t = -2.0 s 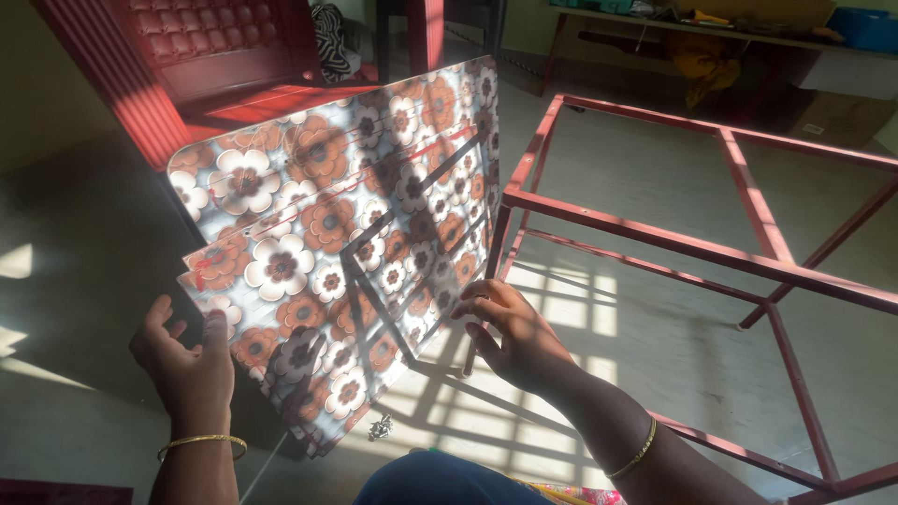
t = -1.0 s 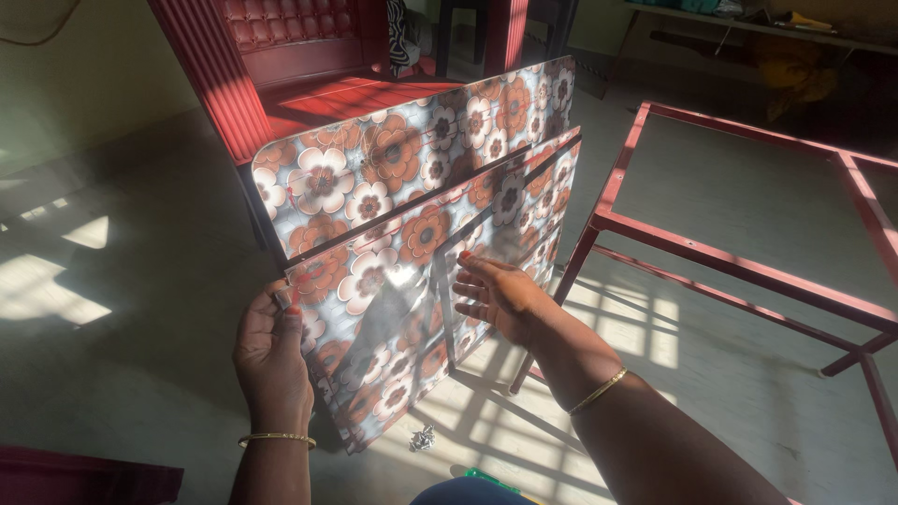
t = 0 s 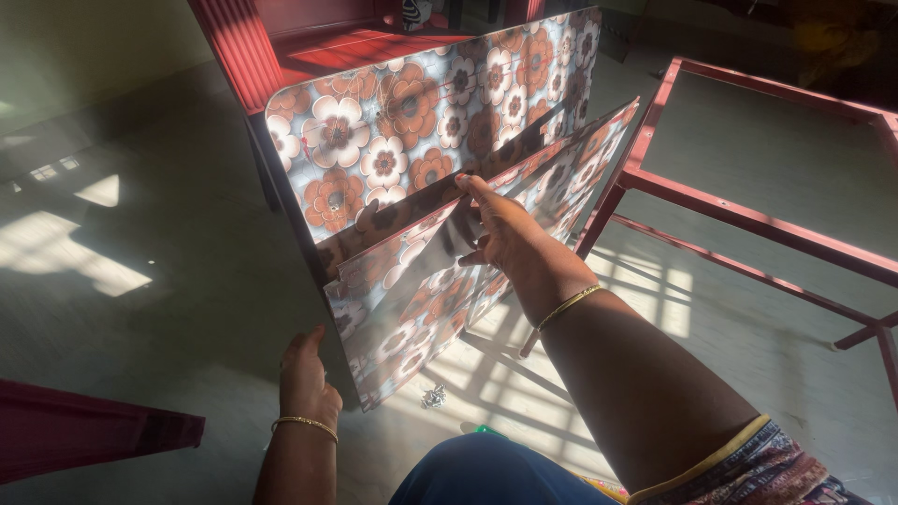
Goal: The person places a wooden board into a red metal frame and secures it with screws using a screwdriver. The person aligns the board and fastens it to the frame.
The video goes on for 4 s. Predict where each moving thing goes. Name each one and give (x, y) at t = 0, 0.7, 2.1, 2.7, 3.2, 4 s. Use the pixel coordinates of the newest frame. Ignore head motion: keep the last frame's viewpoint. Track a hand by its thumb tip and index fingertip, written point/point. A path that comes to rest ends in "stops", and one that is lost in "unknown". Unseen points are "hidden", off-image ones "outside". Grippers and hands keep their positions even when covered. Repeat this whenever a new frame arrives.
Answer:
floral and wood-grain board with notched corners: (456, 269) (468, 267) (430, 299) (406, 323) (404, 401) (393, 373)
left hand: (319, 323)/(316, 322) (381, 347)/(380, 345) (212, 383)/(258, 356) (144, 394)/(204, 362) (279, 408)/(219, 356) (153, 467)/(131, 440)
right hand: (459, 177)/(474, 191) (482, 196)/(477, 201) (553, 145)/(525, 166) (515, 184)/(493, 177) (461, 220)/(453, 220) (512, 249)/(504, 233)

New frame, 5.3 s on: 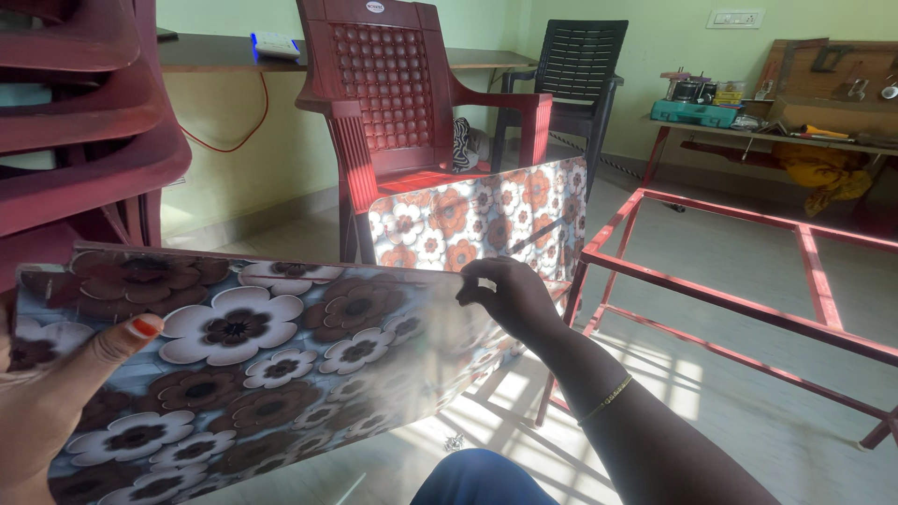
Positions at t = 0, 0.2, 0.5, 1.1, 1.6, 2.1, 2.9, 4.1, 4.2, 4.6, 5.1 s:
floral and wood-grain board with notched corners: (372, 358) (365, 368) (398, 377) (567, 367) (647, 393) (675, 418) (673, 427) (657, 448) (661, 449) (691, 448) (707, 449)
left hand: (152, 333)/(144, 321) (125, 337)/(108, 310) (188, 318)/(168, 300) (351, 276)/(338, 256) (384, 256)/(434, 266) (428, 296)/(459, 333) (487, 327)/(503, 312) (493, 384)/(506, 376) (497, 383)/(511, 373) (507, 396)/(524, 386) (499, 401)/(506, 398)
right hand: (466, 297)/(465, 286) (470, 305)/(473, 291) (531, 325)/(527, 312) (741, 363)/(756, 329) (819, 401)/(827, 382) (801, 445)/(804, 429) (782, 471)/(864, 440) (780, 493)/(773, 494) (789, 495)/(776, 491) (852, 499)/(837, 487) outside/(850, 497)

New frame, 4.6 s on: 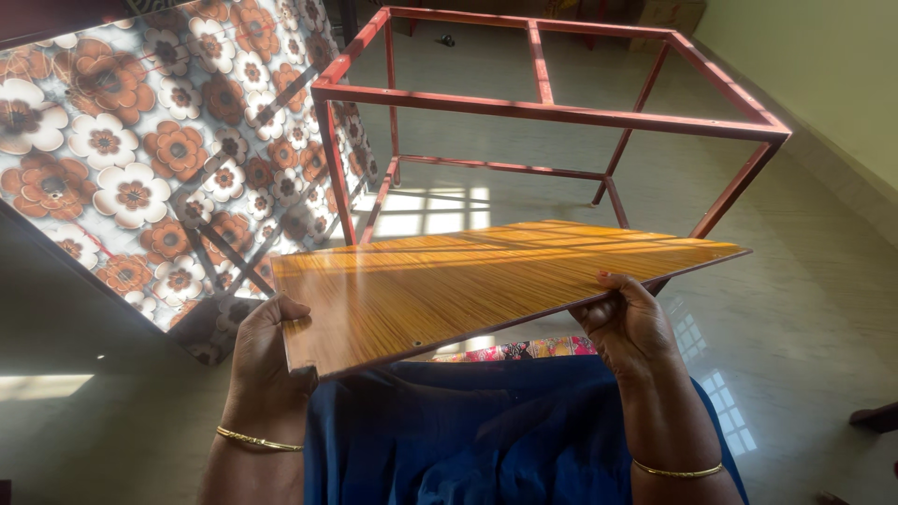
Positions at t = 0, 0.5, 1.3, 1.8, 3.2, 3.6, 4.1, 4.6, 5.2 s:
floral and wood-grain board with notched corners: (491, 281) (506, 275) (507, 282) (476, 287) (531, 246) (534, 220) (513, 221) (504, 231) (506, 226)
left hand: (299, 304)/(324, 285) (307, 310)/(318, 304) (311, 308)/(317, 305) (292, 316)/(316, 301) (421, 291)/(421, 276) (424, 240)/(444, 231) (381, 246)/(395, 238) (367, 272)/(383, 262) (367, 267)/(373, 262)
right hand: (608, 271)/(600, 265) (614, 281)/(608, 270) (617, 289)/(609, 274) (599, 296)/(590, 288) (624, 246)/(620, 229) (610, 231)/(608, 210) (564, 253)/(561, 243) (556, 256)/(553, 249) (555, 259)/(553, 255)

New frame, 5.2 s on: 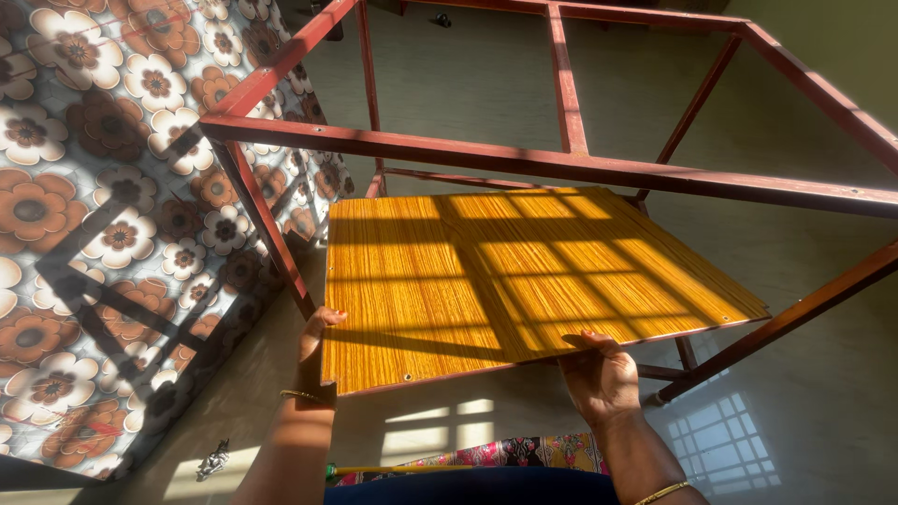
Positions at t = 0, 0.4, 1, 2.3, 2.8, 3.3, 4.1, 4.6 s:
floral and wood-grain board with notched corners: (522, 281) (525, 282) (496, 281) (485, 295) stops
red metal table frame: (564, 164) (564, 164) (564, 164) (561, 165) (550, 177) stops
left hand: (335, 319)/(343, 313) (343, 327)/(362, 335) (314, 353)/(303, 350) (289, 300)/(279, 290) (274, 323)/(265, 313) (299, 359)/(272, 360) (308, 388)/(299, 390) (310, 386)/(303, 380)
right hand: (589, 336)/(585, 328) (583, 333)/(564, 330) (543, 357)/(541, 376) (721, 334)/(767, 318) (709, 343)/(754, 317) (634, 351)/(645, 350) (624, 367)/(619, 380) (614, 362)/(620, 374)

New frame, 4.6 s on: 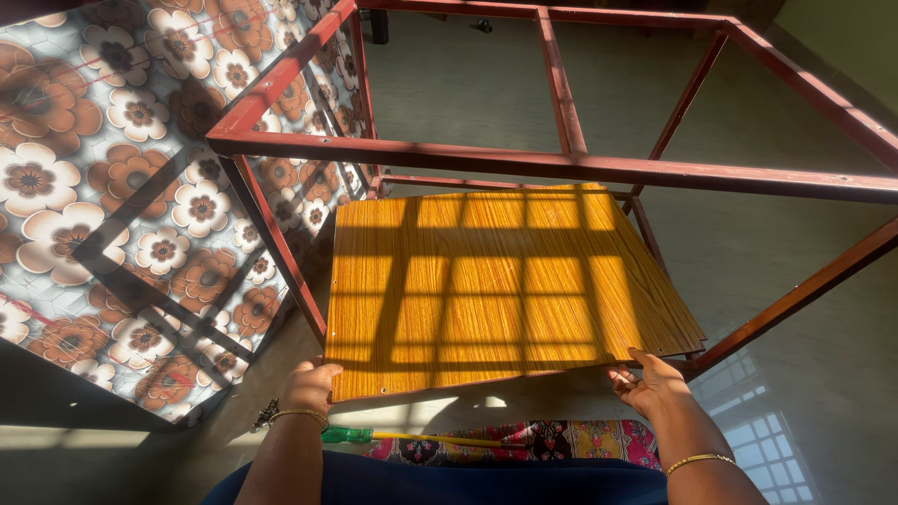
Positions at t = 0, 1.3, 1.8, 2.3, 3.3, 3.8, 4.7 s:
left hand: (338, 362)/(331, 356) (331, 350)/(322, 343) (328, 346)/(318, 342) (325, 343)/(320, 337) (323, 341)/(321, 335) (322, 345)/(321, 339) (329, 342)/(325, 339)

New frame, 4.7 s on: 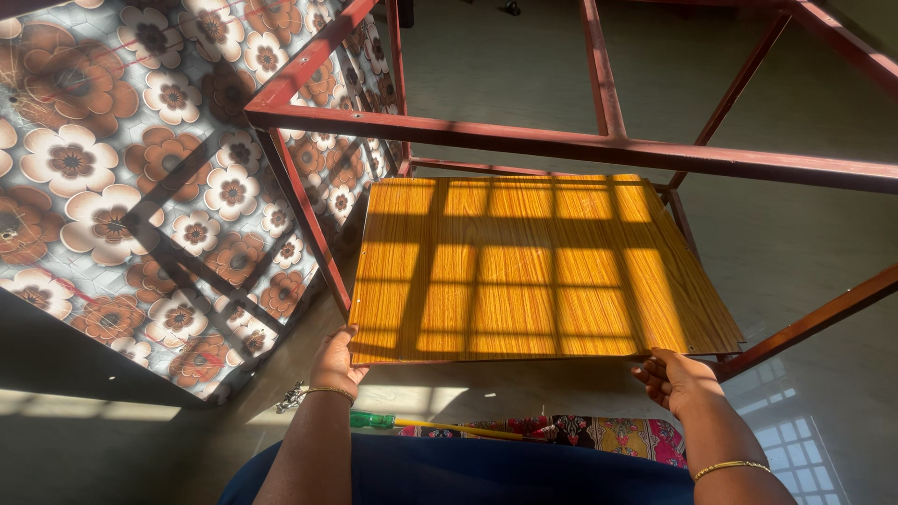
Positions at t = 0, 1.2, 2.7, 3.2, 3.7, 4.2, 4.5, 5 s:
left hand: (353, 328)/(348, 326) (350, 325)/(347, 325) (357, 326)/(340, 322) (350, 312)/(315, 293) (367, 311)/(328, 281) (363, 312)/(331, 283) stops
right hand: (655, 349)/(653, 360) (649, 351)/(648, 365) (725, 361)/(733, 369) (741, 374)/(786, 370) (720, 358)/(756, 367) (730, 354)/(749, 367) (736, 358)/(775, 360) (738, 365)/(792, 364)

